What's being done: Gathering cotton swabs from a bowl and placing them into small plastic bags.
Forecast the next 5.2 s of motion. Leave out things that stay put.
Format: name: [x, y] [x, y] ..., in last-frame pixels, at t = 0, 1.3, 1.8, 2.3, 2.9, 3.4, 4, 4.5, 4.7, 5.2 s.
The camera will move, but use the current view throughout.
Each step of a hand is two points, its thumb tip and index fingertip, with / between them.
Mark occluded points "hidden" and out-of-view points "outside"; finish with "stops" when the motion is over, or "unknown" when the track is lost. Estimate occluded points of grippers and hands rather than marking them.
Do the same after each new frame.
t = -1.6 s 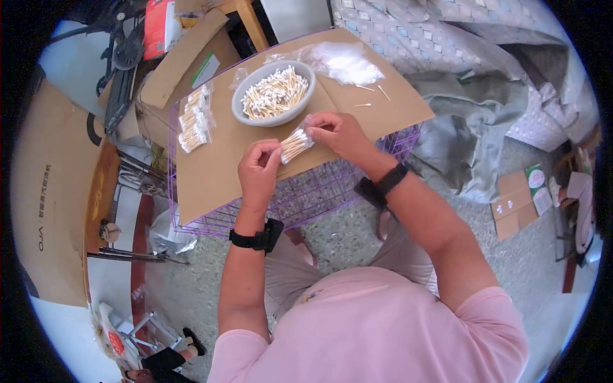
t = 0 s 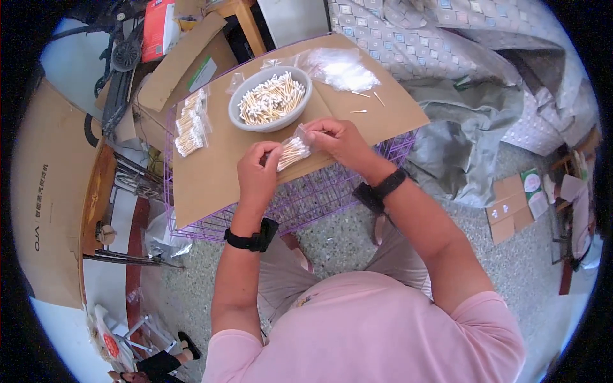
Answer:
small plastic bag of cotton swabs: [293, 151] [222, 148] stops
wooden cotton swab: hidden hidden hidden hidden hidden hidden hidden hidden [274, 89] [290, 129]
left hand: [278, 151]/[276, 148] [225, 175]/[245, 172] [372, 206]/[377, 207] outside [195, 280]/[212, 280] [158, 248]/[173, 257] [271, 176]/[276, 172] [256, 146]/[260, 141] [260, 145]/[263, 140] [278, 138]/[277, 130]
right hand: [310, 136]/[306, 134] [310, 133]/[310, 135] [309, 133]/[311, 133] [305, 129]/[310, 130] [311, 137]/[314, 137] [294, 84]/[291, 84] [285, 106]/[279, 103] [268, 111]/[267, 108] [276, 90]/[278, 91] [307, 121]/[305, 123]

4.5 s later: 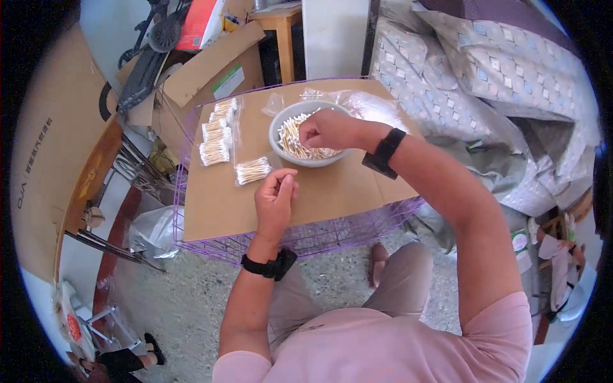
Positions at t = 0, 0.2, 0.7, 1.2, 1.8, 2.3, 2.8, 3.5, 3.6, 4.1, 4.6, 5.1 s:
wooden cotton swab: hidden [323, 126] [327, 168] [333, 174] [340, 173] [338, 171] [328, 172] [315, 175] [311, 173] [320, 175] stops
left hand: [291, 177]/[296, 173] [295, 177]/[298, 172] [314, 175]/[314, 167] [322, 179]/[322, 175] [335, 183]/[331, 179] [326, 162]/[332, 162] [325, 170]/[329, 169] [301, 164]/[306, 161] [298, 164]/[300, 159] [320, 180]/[319, 167] [304, 170]/[310, 167] [314, 168]/[322, 174]
right hand: [309, 145]/[308, 141] [326, 128]/[326, 129] [345, 165]/[342, 166] [343, 171]/[341, 169] [339, 175]/[339, 176] [338, 167]/[335, 174] [332, 181]/[330, 180] [319, 180]/[323, 175] [317, 184]/[320, 178] [309, 180]/[317, 175] [330, 172]/[324, 168] [340, 159]/[339, 153]

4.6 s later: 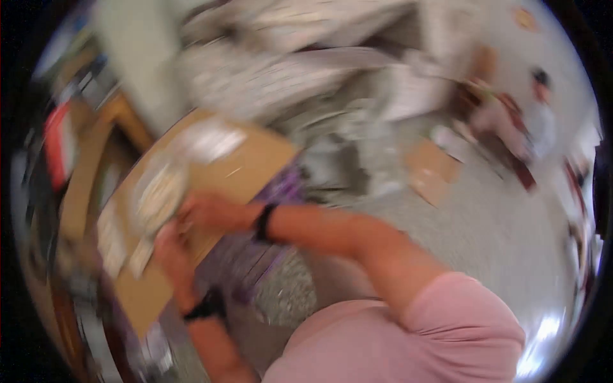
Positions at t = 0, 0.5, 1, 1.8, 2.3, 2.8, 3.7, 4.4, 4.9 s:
wooden cotton swab: [181, 228] [181, 228] [186, 227] [186, 227] [194, 215] [176, 225] [179, 216] [174, 226] [170, 234]
left hand: [171, 231]/[176, 224] [173, 225]/[184, 225] [178, 222]/[189, 223] [177, 222]/[188, 223] [185, 210]/[196, 211] [168, 220]/[182, 216] [185, 210]/[186, 208] [181, 220]/[180, 213] [180, 224]/[180, 216]
right hand: [185, 220]/[181, 219] [185, 203]/[182, 200] [171, 197]/[170, 197] [175, 199]/[174, 199] [178, 182]/[178, 177] [190, 204]/[192, 200] [199, 202]/[199, 199] [194, 211]/[196, 209] [196, 212]/[198, 209]

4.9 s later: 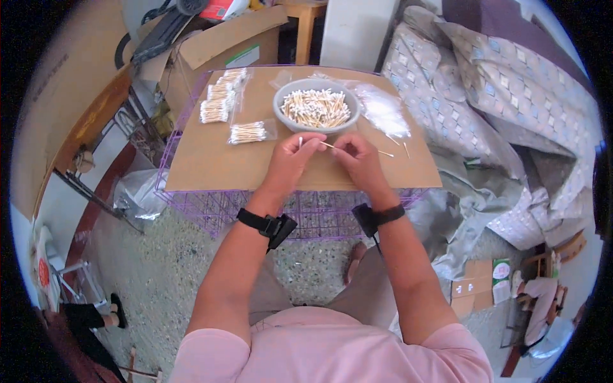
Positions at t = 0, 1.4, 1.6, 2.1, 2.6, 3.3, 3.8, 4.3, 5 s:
wooden cotton swab: [300, 143] [292, 144] [291, 144] [282, 140] [297, 143] [294, 140] [300, 144] [305, 146] [319, 152]
wooden cotton swab: [328, 145] [319, 147] [316, 151] [312, 145] [317, 144] [318, 141] [321, 145] [329, 146] [333, 155]
left hand: [318, 145]/[323, 139] [309, 142]/[313, 141] [309, 144]/[313, 141] [302, 140]/[307, 137] [316, 144]/[320, 141] [311, 141]/[315, 138] [317, 145]/[322, 141] [320, 146]/[324, 145] [330, 150]/[334, 155]
right hand: [334, 150]/[339, 149] [324, 155]/[322, 149] [321, 158]/[321, 153] [322, 154]/[320, 149] [330, 153]/[330, 149] [332, 153]/[332, 142] [331, 154]/[334, 153] [339, 145]/[341, 144] [343, 146]/[342, 141]

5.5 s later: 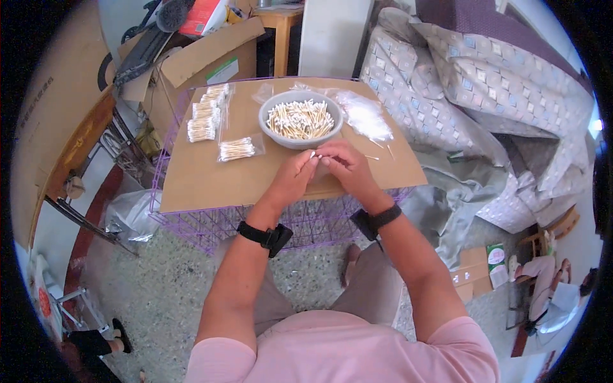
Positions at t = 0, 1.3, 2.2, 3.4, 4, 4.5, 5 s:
wooden cotton swab: [308, 158] [291, 161] [276, 156] [285, 155] [280, 153] [275, 148] hidden
wooden cotton swab: [315, 157] [293, 161] [279, 155] [287, 156] [282, 153] [276, 148] hidden
wooden cotton swab: hidden [326, 124] [304, 157] [317, 148] [309, 156] [308, 155] hidden
left hand: [315, 159]/[317, 167] [309, 159]/[315, 154] [297, 150]/[302, 148] [305, 153]/[305, 151] [304, 149]/[307, 150] [296, 143]/[301, 143] [303, 141]/[308, 145]
right hand: [325, 161]/[322, 153] [333, 124]/[335, 125] [304, 163]/[309, 161] [320, 153]/[318, 156] [312, 162]/[312, 158] [317, 160]/[315, 159] [317, 157]/[316, 157]

